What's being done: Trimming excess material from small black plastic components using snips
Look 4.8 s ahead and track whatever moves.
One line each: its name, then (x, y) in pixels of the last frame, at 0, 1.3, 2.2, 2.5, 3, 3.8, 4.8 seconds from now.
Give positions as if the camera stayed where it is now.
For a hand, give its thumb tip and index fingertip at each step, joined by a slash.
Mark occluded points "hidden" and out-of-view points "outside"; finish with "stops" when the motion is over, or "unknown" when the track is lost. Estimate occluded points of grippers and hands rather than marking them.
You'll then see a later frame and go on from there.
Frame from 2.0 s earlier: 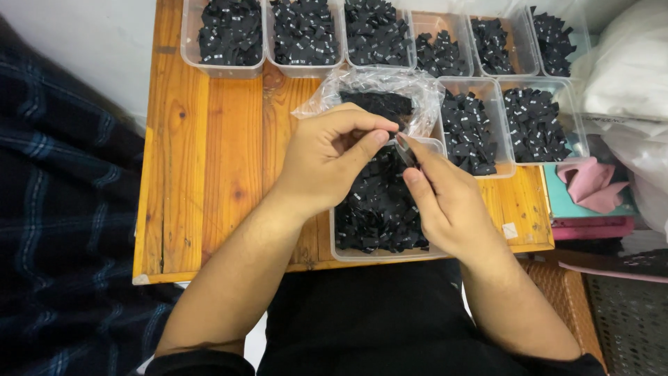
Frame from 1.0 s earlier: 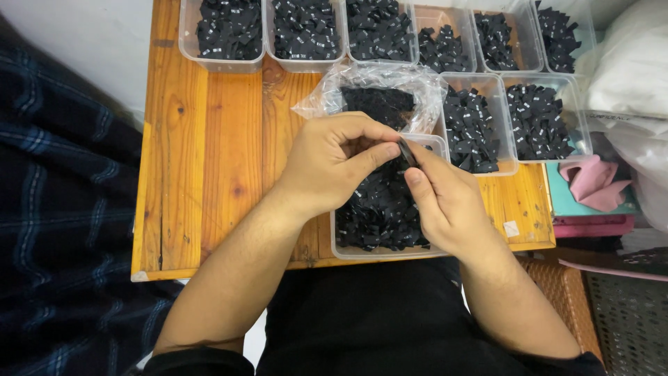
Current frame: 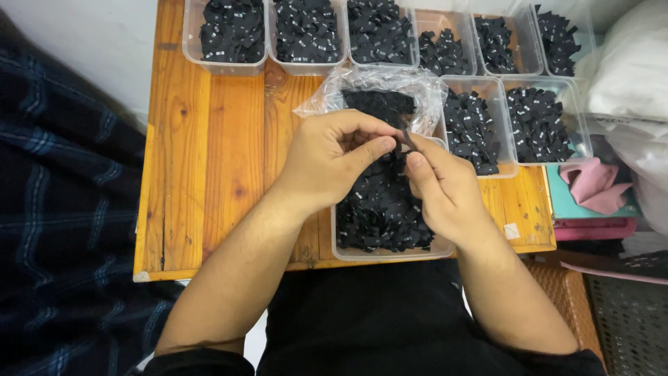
pink-handled thread snips: (412, 149) (430, 156) (415, 169) (415, 171) (434, 153) (428, 155) (438, 153)
left hand: (396, 139)/(397, 130) (422, 179)/(424, 166) (424, 176)/(425, 166) (424, 181)/(419, 169) (417, 175)/(412, 177) (417, 177)/(408, 172) (416, 178)/(407, 173)
right hand: (420, 154)/(394, 135) (460, 139)/(409, 120) (440, 161)/(441, 161) (441, 162)/(441, 166) (469, 141)/(467, 154) (461, 143)/(461, 160) (474, 139)/(472, 157)

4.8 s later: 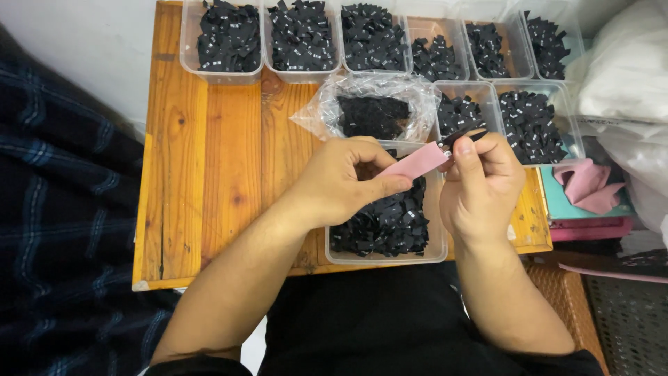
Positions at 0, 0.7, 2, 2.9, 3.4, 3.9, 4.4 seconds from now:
right hand: (466, 142)/(465, 159) (458, 144)/(456, 162) (462, 139)/(459, 156) (471, 134)/(469, 148) (407, 165)/(426, 161) (410, 168)/(418, 161) (418, 161)/(407, 156)

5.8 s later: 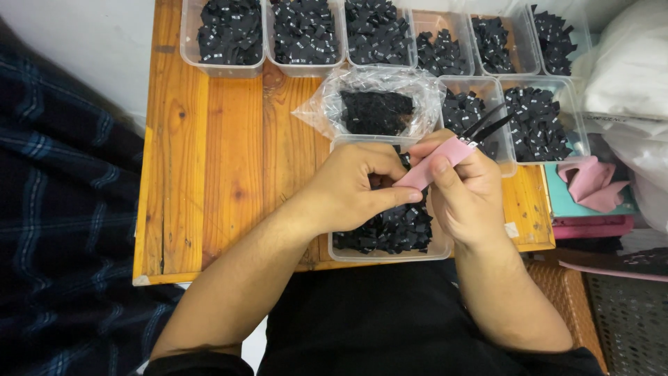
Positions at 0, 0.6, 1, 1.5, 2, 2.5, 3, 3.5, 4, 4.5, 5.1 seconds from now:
pink-handled thread snips: (452, 153) (453, 157) (451, 159) (454, 158) (463, 158) (453, 160) (447, 166) (443, 169) (444, 168) stops
left hand: (421, 197)/(412, 192) (416, 196)/(407, 192) (418, 197)/(403, 198) (420, 201)/(412, 196) (406, 168)/(423, 162) (400, 163)/(411, 130) (405, 169)/(415, 140) (406, 167)/(416, 138) (408, 168)/(418, 140) (408, 169)/(419, 139) (409, 168)/(416, 149)
right hand: (437, 160)/(416, 153) (452, 156)/(420, 149) (447, 159)/(418, 151) (449, 156)/(423, 153) (440, 152)/(429, 153) (423, 151)/(422, 139) (412, 156)/(413, 153) (408, 158)/(411, 150) (412, 156)/(413, 154) stops

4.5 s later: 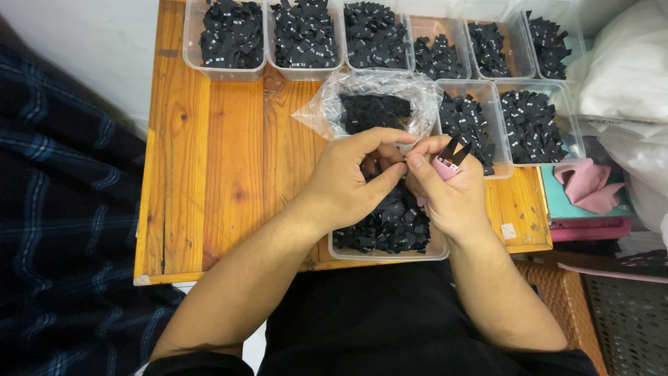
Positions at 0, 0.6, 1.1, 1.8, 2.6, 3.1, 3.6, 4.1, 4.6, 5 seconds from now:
left hand: (407, 170)/(416, 140) (407, 168)/(414, 149) (404, 163)/(409, 152) (401, 161)/(403, 159) stops

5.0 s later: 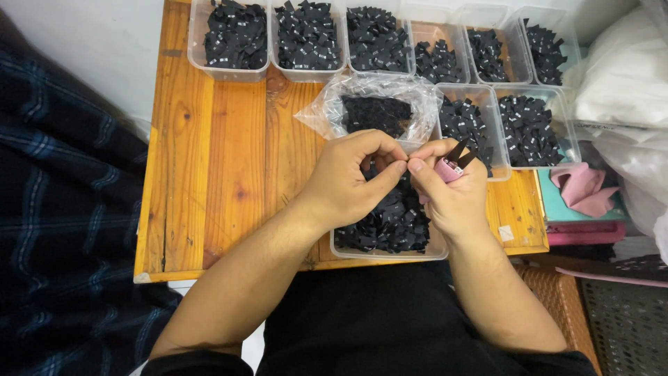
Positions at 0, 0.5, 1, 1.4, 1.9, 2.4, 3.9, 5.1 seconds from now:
right hand: (412, 159)/(417, 155) (415, 158)/(419, 154) (411, 159)/(416, 153) (428, 151)/(428, 148) (417, 158)/(419, 155) (417, 158)/(419, 154) (415, 159)/(415, 155) (421, 157)/(424, 150)

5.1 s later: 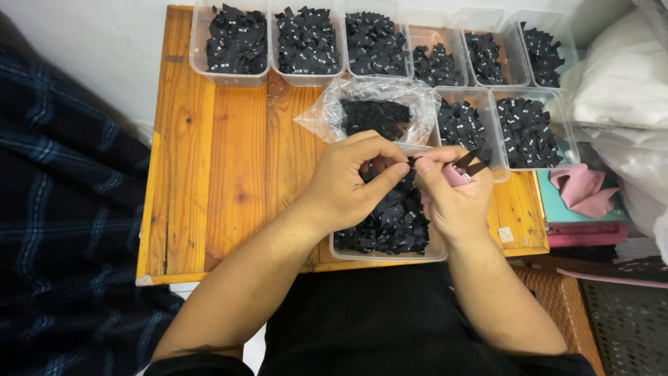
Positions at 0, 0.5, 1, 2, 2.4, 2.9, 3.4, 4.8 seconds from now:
pink-handled thread snips: (456, 174) (460, 174) (478, 172) (456, 171) (453, 173) (444, 179) (444, 175) (436, 180)
small black label piece: (412, 161) (415, 159) (433, 155) (411, 154) (411, 155) (402, 163) (399, 154) (398, 165)
left hand: (405, 164)/(406, 162) (406, 166)/(407, 162) (409, 166)/(410, 160) (401, 161)/(402, 143) (394, 155)/(404, 149) (395, 158)/(398, 155) (395, 158)/(392, 136) (396, 180)/(404, 141)
right hand: (419, 159)/(421, 152) (426, 156)/(425, 152) (445, 151)/(448, 150) (430, 156)/(423, 145) (420, 157)/(420, 150) (409, 166)/(409, 158) (416, 161)/(411, 153) (400, 171)/(403, 166)

